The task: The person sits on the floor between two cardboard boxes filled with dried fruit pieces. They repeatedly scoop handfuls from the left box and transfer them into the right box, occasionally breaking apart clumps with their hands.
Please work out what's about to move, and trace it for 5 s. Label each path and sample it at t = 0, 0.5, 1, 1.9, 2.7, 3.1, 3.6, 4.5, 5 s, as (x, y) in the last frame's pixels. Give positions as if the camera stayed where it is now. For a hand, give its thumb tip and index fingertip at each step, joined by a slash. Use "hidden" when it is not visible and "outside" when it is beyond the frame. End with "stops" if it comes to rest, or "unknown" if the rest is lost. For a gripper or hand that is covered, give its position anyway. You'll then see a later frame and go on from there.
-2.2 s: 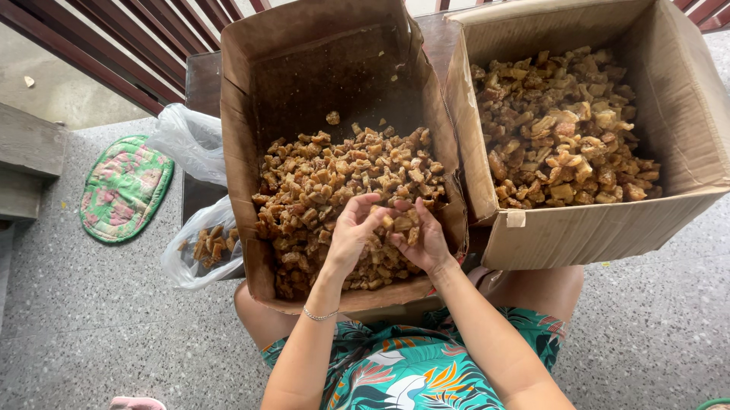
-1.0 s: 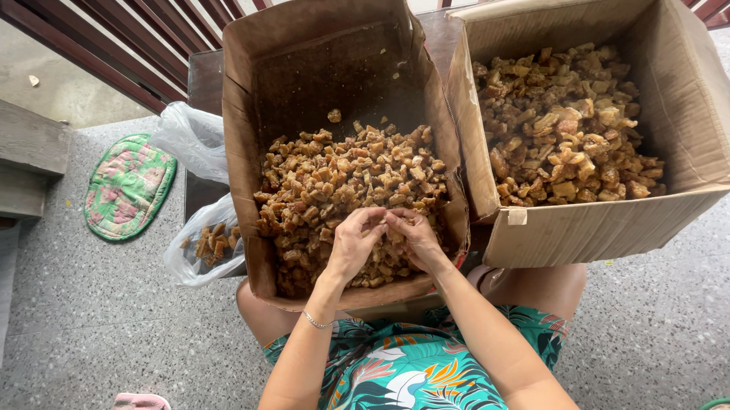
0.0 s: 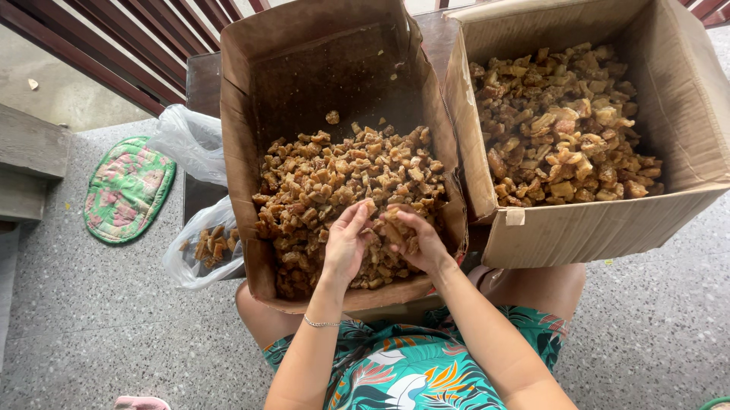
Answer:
handful of golden-brown dried pieces: (398, 230) (412, 223) (409, 218) (415, 219) (399, 238) (421, 221) (408, 218) (497, 146) hidden
left hand: (365, 210)/(371, 203) (350, 207)/(356, 193) (354, 234)/(356, 213) (348, 234)/(351, 223) (382, 226)/(387, 208) (412, 239)/(421, 215) (338, 200)/(342, 181) (339, 208)/(346, 204) (354, 209)/(361, 198)
right hand: (402, 213)/(390, 209) (427, 198)/(411, 198) (428, 195)/(408, 187) (440, 190)/(406, 189) (393, 216)/(384, 216) (426, 199)/(411, 204) (423, 197)/(402, 192) (511, 136)/(499, 126) (473, 131)/(462, 128)

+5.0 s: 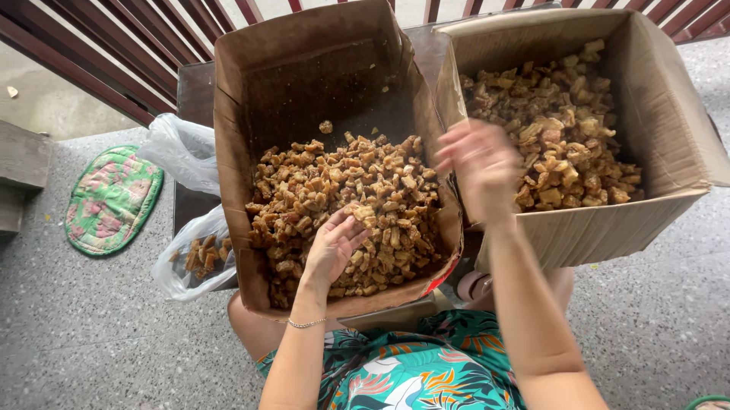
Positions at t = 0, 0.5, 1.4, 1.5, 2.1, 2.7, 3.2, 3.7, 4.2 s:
handful of golden-brown dried pieces: hidden hidden (382, 228) (383, 231) (399, 229) (404, 232) (385, 238) (397, 237) (411, 236)
left hand: (351, 218)/(357, 208) (358, 223)/(351, 213) (374, 230)/(374, 220) (374, 231)/(375, 221) (394, 232)/(390, 220) (320, 223)/(319, 215) (368, 232)/(372, 229) (385, 231)/(390, 230) (394, 241)/(414, 212)
right hand: (466, 143)/(456, 139) (380, 223)/(382, 214) (390, 224)/(376, 220) (384, 226)/(375, 223) (405, 213)/(398, 205) (409, 211)/(402, 209) (383, 224)/(373, 221) (395, 213)/(395, 212) (422, 202)/(398, 201)

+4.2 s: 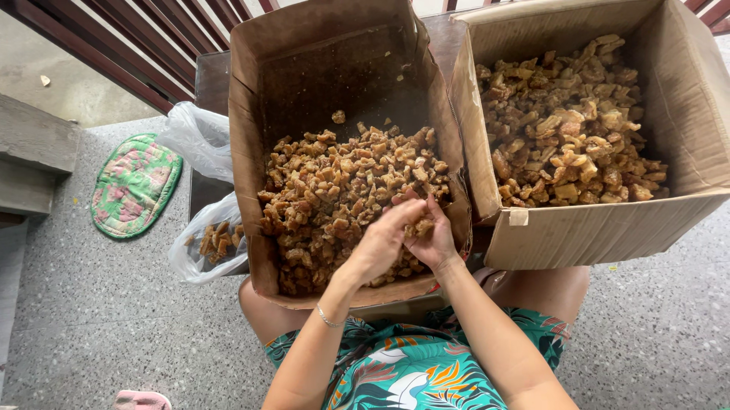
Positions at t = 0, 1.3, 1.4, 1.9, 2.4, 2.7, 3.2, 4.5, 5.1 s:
handful of golden-brown dried pieces: (420, 228) (411, 225) (413, 225) (422, 221) (411, 226) (404, 228) (403, 230) (410, 231) (413, 217)
left hand: (403, 232)/(423, 204) (399, 208)/(401, 198) (401, 209)/(404, 192) (295, 196)/(287, 182) (335, 201)/(348, 201) (385, 208)/(386, 201) (367, 204)/(369, 209) (402, 236)/(410, 216) (341, 212)/(323, 193)
right hand: (433, 194)/(408, 192) (431, 194)/(403, 194) (429, 193)/(403, 194) (441, 194)/(423, 187) (423, 195)/(406, 197) (415, 201)/(398, 200) (404, 209)/(402, 205) (423, 197)/(394, 201) (424, 187)/(409, 191)

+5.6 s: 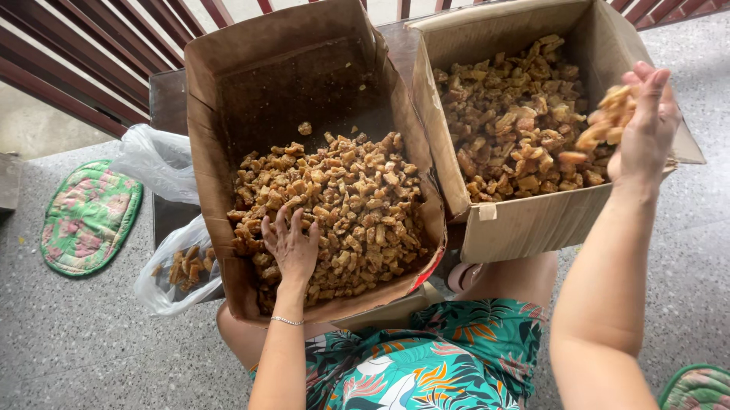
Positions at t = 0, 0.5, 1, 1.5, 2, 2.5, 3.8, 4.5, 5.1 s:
left hand: (315, 228)/(300, 212) (322, 234)/(308, 217) (333, 214)/(352, 215) (348, 224)/(344, 208) (351, 225)/(349, 210) (354, 228)/(354, 212) (354, 229)/(347, 206) (353, 224)/(350, 215) (355, 231)/(343, 197)
right hand: (664, 74)/(644, 68) (435, 153)/(426, 161) (383, 205)/(366, 204) (374, 215)/(363, 209) (367, 226)/(359, 219) (370, 222)/(360, 215) (371, 220)/(360, 217) (365, 227)/(357, 228) (372, 222)/(360, 214)

